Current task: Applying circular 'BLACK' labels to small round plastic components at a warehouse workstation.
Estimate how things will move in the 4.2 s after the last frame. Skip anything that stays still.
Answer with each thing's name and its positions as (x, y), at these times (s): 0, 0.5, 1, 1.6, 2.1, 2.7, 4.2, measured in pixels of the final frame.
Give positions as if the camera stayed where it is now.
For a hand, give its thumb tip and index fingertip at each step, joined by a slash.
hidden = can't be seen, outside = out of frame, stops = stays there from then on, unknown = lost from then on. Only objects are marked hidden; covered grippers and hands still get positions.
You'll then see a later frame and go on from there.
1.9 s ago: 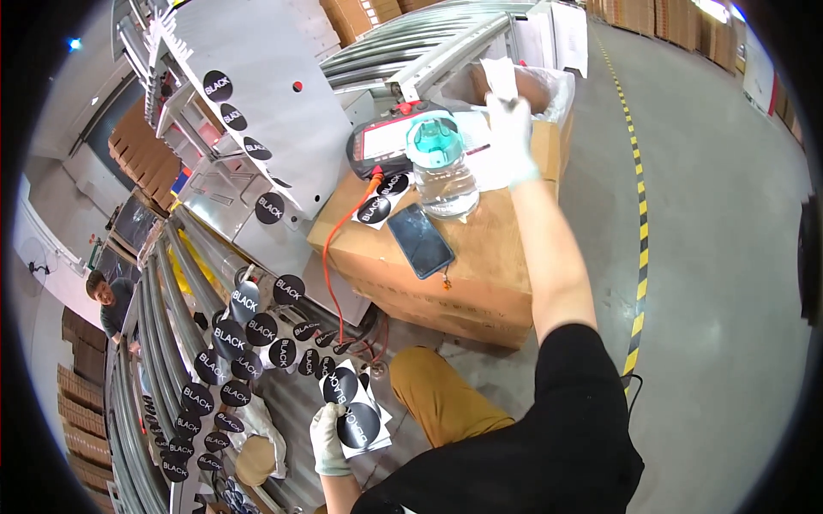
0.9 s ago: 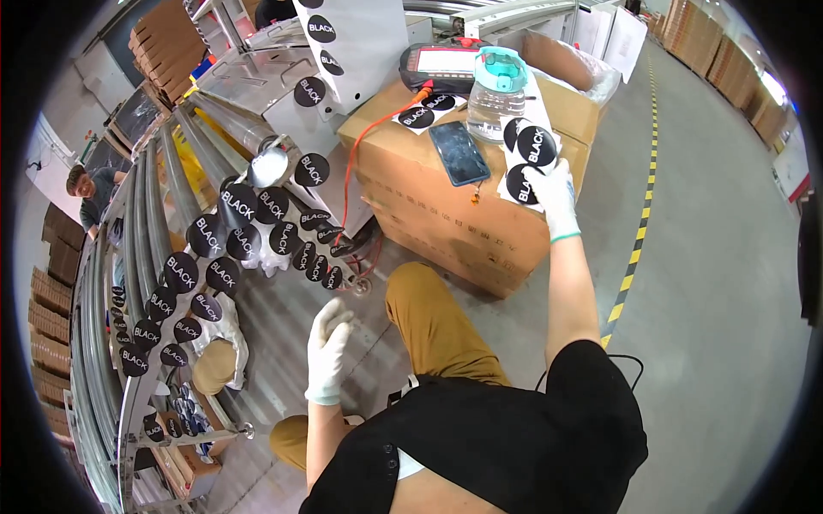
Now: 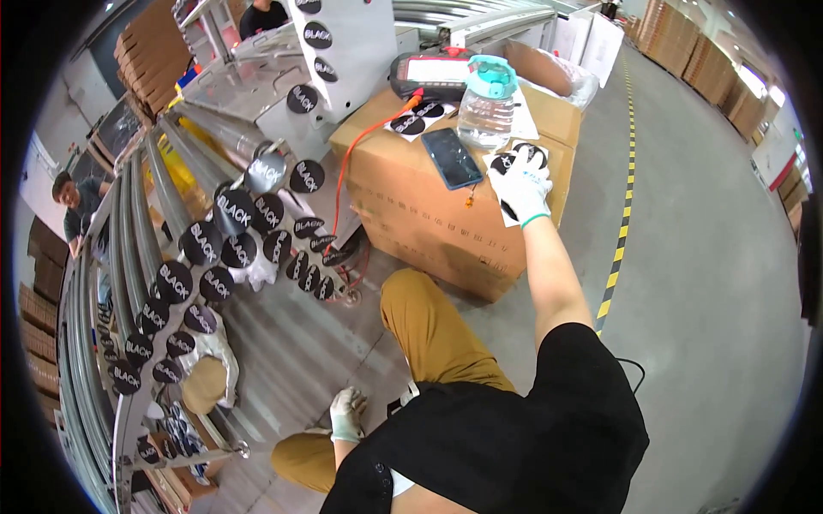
stack of BLACK label sheets: (517, 175) (533, 166) (528, 180) stops
left hand: (349, 389)/(353, 390) (350, 389)/(355, 388) (383, 385)/(388, 389) (402, 393)/(391, 392) (400, 390)/(392, 391) (390, 391)/(386, 393) (113, 477)/(119, 486)
right hand: (493, 169)/(527, 147) (510, 173)/(538, 149) (372, 375)/(376, 378) (384, 400)/(387, 395) (390, 396)/(392, 392) (384, 397)/(387, 392) (367, 374)/(368, 369)

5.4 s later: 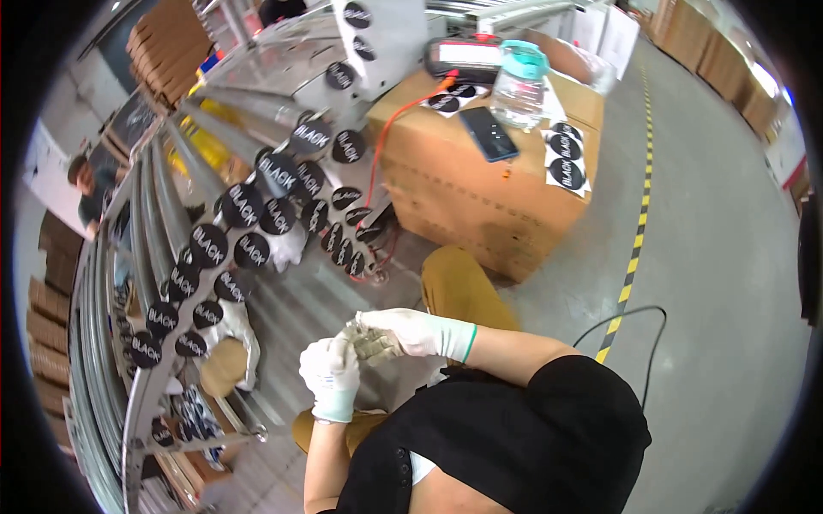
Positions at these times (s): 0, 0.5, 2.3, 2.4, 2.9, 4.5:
scrap of clear tape: (359, 333) (403, 295) (576, 99) (574, 97) (567, 77) (594, 82)
left hand: (347, 347)/(347, 337) (389, 321)/(394, 304) (402, 277)/(397, 274) (402, 279)/(398, 276) (402, 269)/(401, 271) (390, 264)/(388, 269)
right hand: (361, 315)/(349, 332) (416, 272)/(392, 297) (578, 96)/(582, 101) (576, 92)/(580, 99) (571, 65)/(572, 68) (581, 79)/(589, 79)

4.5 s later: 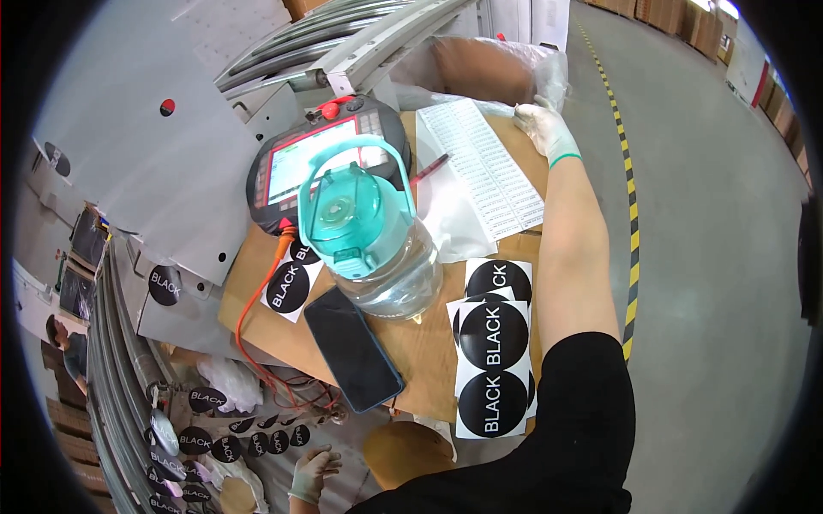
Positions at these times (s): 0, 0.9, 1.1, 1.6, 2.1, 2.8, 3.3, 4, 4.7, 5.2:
scrap of clear tape: (540, 100) hidden hidden hidden hidden (565, 85) (597, 55) (499, 104) hidden hidden
left hand: (325, 452)/(329, 447) (323, 495)/(327, 489) (324, 493)/(329, 485) (328, 470)/(332, 460) (419, 407)/(407, 405) (409, 432)/(393, 435) (403, 428)/(396, 429) (415, 424)/(408, 422) (415, 421)/(408, 423) (431, 438)/(418, 436)
right hand: (517, 105)/(531, 94) (543, 445)/(544, 436) (549, 458)/(551, 454) (566, 336)/(552, 331) (619, 219)/(620, 223) (564, 98)/(566, 92) (612, 69)/(616, 71) (508, 97)/(508, 102) (578, 156)/(577, 155) (597, 405)/(602, 403)

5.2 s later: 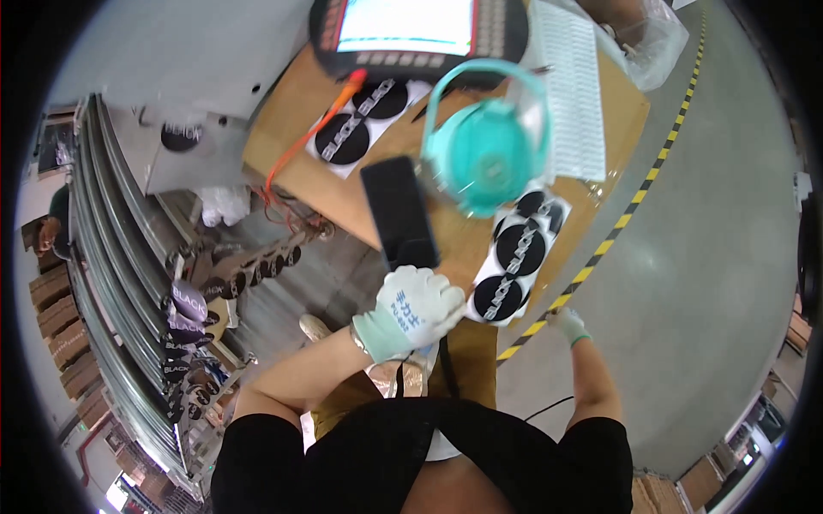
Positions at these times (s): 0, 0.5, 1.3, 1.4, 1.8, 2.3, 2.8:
left hand: (454, 311)/(446, 308) (348, 340)/(347, 336) (368, 330)/(369, 323) (372, 322)/(371, 313) (384, 310)/(379, 300) (378, 312)/(375, 306) (362, 297)/(368, 299)
right hand: (550, 314)/(553, 314) (508, 330)/(512, 332) (431, 305)/(429, 292) (380, 323)/(375, 314) (373, 308)/(373, 307) (368, 304)/(370, 300) (365, 307)/(365, 304)

